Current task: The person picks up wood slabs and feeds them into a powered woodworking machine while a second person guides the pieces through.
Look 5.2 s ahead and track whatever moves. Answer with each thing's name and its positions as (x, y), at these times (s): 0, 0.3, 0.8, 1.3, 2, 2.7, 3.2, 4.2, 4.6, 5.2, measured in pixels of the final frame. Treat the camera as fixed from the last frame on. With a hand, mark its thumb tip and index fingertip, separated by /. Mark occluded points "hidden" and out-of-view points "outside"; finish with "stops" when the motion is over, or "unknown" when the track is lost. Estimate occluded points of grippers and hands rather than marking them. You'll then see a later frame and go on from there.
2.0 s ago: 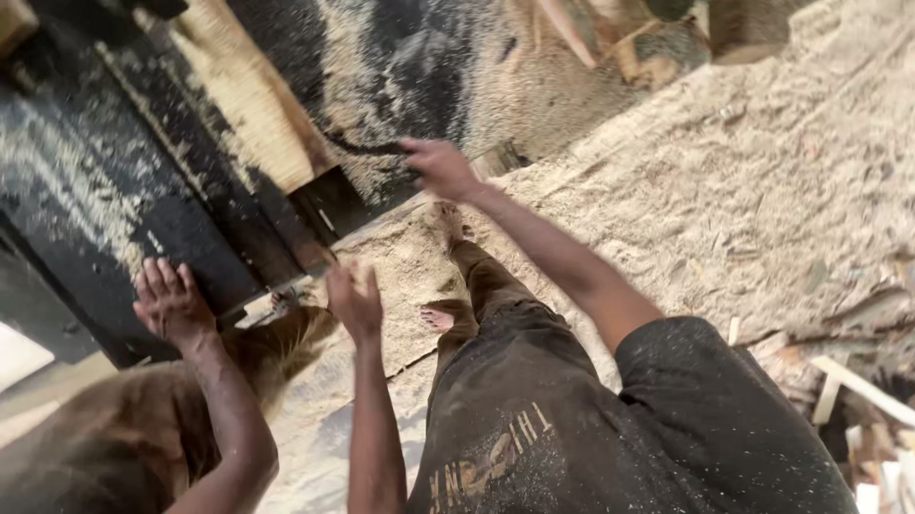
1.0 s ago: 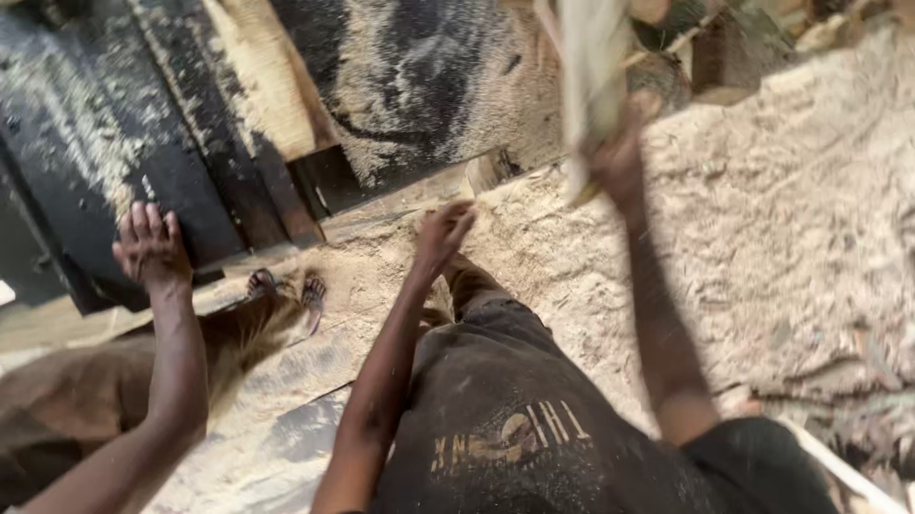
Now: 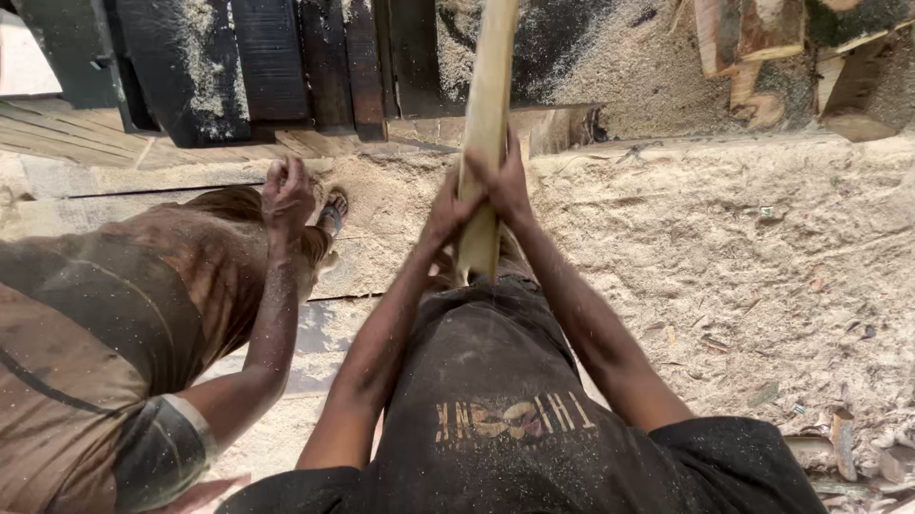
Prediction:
long pale wood slab with a wavy edge: (488, 131) (478, 83) (461, 150) (415, 130) (420, 87) (422, 47) (428, 16) hidden hidden hidden
pale sawn wood slab: hidden hidden hidden hidden outside outside outside (395, 91) (388, 46) (403, 56)
left hand: (489, 183)/(470, 162) (480, 97)/(475, 91) (464, 225)/(447, 200) (422, 200)/(417, 190) (427, 139)/(409, 150) (420, 134)/(414, 107) (434, 120)/(428, 96) (403, 181)/(410, 180) (396, 130)/(418, 153) (408, 152)/(400, 142)
right hand: (470, 153)/(509, 119) (463, 65)/(503, 24) (455, 188)/(488, 152) (419, 139)/(439, 111) (431, 77)/(448, 50) (455, 75)/(452, 69) outside (379, 129)/(427, 83) (372, 79)/(425, 32) (388, 127)/(448, 98)

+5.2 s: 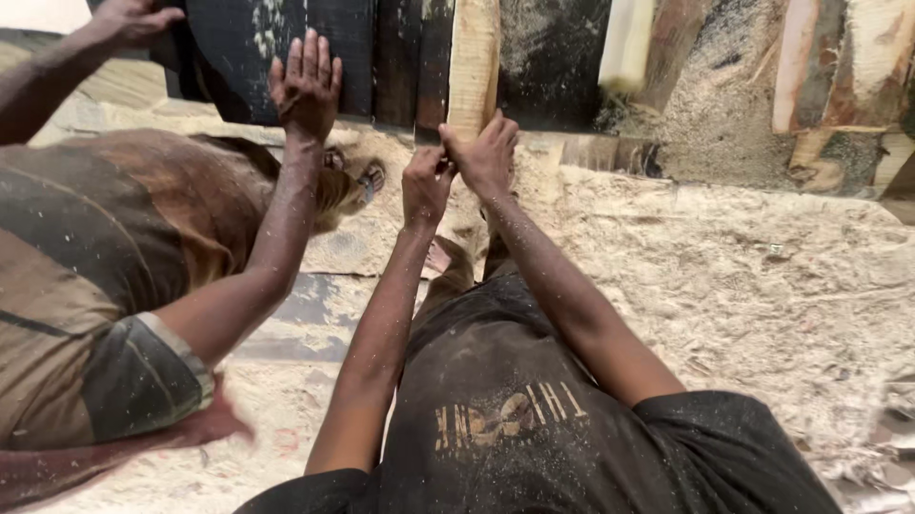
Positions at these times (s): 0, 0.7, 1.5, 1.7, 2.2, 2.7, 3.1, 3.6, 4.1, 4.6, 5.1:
pale sawn wood slab: (473, 71) (491, 38) (473, 42) (473, 42) hidden hidden hidden hidden hidden hidden hidden
thin pale wood strip: (626, 43) (626, 43) (582, 74) (530, 177) (476, 213) (437, 182) (437, 144) (433, 78) (445, 68) (452, 19) (440, 17)
narrow pale wood slab: hidden hidden hidden hidden hidden hidden hidden hidden hidden (613, 10) (578, 19)
left hand: (457, 162)/(451, 151) (469, 106)/(464, 101) (517, 208)/(501, 179) (509, 256)/(482, 214) (470, 335)/(445, 307) (444, 290)/(440, 278) (444, 247)/(444, 249) (442, 163)/(439, 173) (444, 186)/(434, 159) (448, 86)/(435, 70) (465, 143)/(460, 128)
right hand: (441, 135)/(501, 113) (454, 75)/(501, 74) (533, 136)/(582, 112) (489, 191)/(534, 164) (448, 268)/(487, 234) (429, 240)/(459, 196) (431, 191)/(460, 156) (417, 89)/(463, 62) (430, 133)/(470, 104) (432, 41)/(478, 17) (572, 35)/outside

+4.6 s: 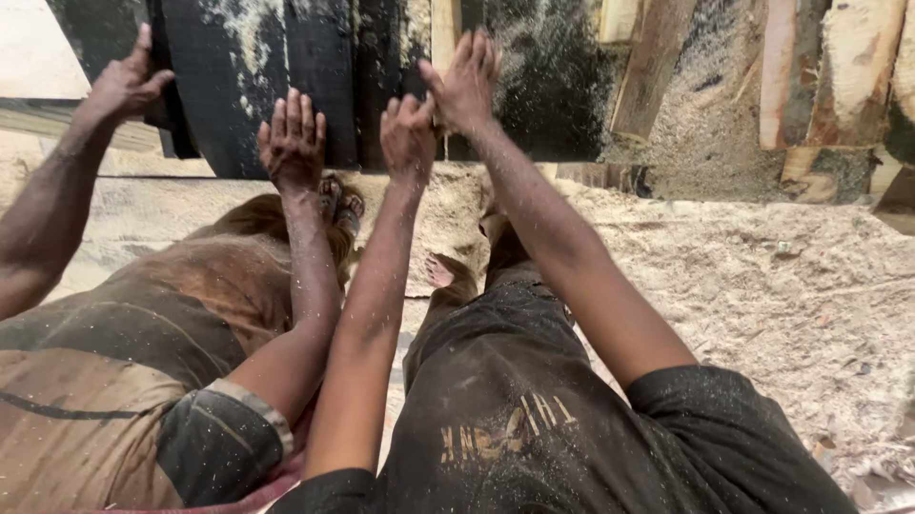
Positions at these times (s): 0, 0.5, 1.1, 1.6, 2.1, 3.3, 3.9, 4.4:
narrow pale wood slab: (619, 20) (582, 33) (463, 144) (390, 99) (393, 96) (387, 109) (414, 199) (414, 199)
narrow wood slab with a brown face: (650, 71) (650, 71) (650, 71) (650, 71) (650, 71) (650, 71) (557, 164) (529, 203)
left hand: (445, 117)/(430, 100) (466, 176)/(460, 160) (443, 245)/(448, 234) (394, 165)/(394, 160) (414, 154)/(409, 172) (419, 129)/(396, 128) (513, 244)/(498, 215) (492, 326)/(475, 276)
right hand: (425, 66)/(473, 33) (575, 45)/(617, 5) (436, 216)/(483, 179) (391, 116)/(424, 88) (392, 86)/(432, 62) (442, 103)/(471, 83) (534, 234)/(546, 207) (490, 259)/(519, 238)

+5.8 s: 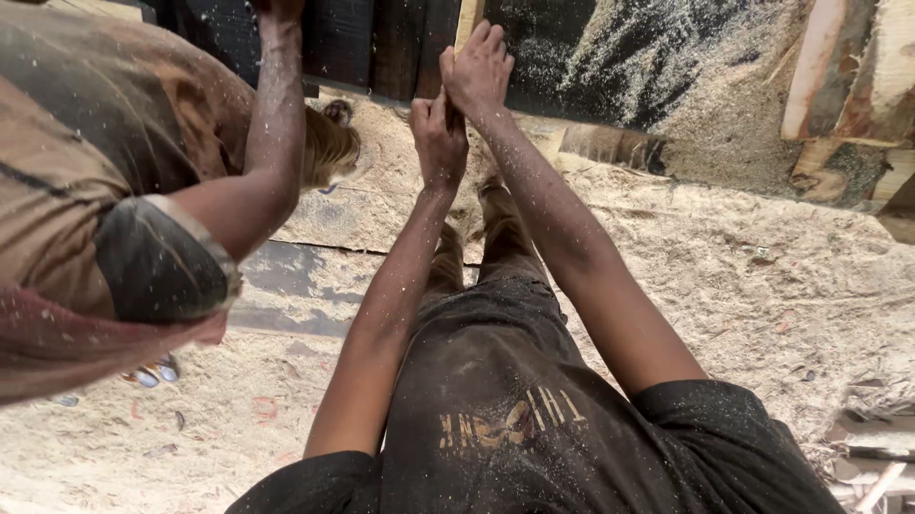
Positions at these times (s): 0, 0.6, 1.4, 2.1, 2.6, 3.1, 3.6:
narrow wood slab with a brown face: (466, 29) (483, 35) outside outside outside outside hidden
thick wood slab with a rounded bark end: outside outside outside outside outside outside (819, 167)
left hand: (460, 105)/(451, 93) (465, 105)/(454, 94) (482, 19)/(466, 23) (505, 185)/(495, 168) (490, 256)/(480, 227) (590, 213)/(575, 183) (647, 235)/(647, 196)
right hand: (452, 49)/(482, 27) (456, 74)/(483, 67) (473, 10)/(486, 27) (611, 281)/(615, 279) (871, 141)/outside outside (679, 251)/(766, 216)

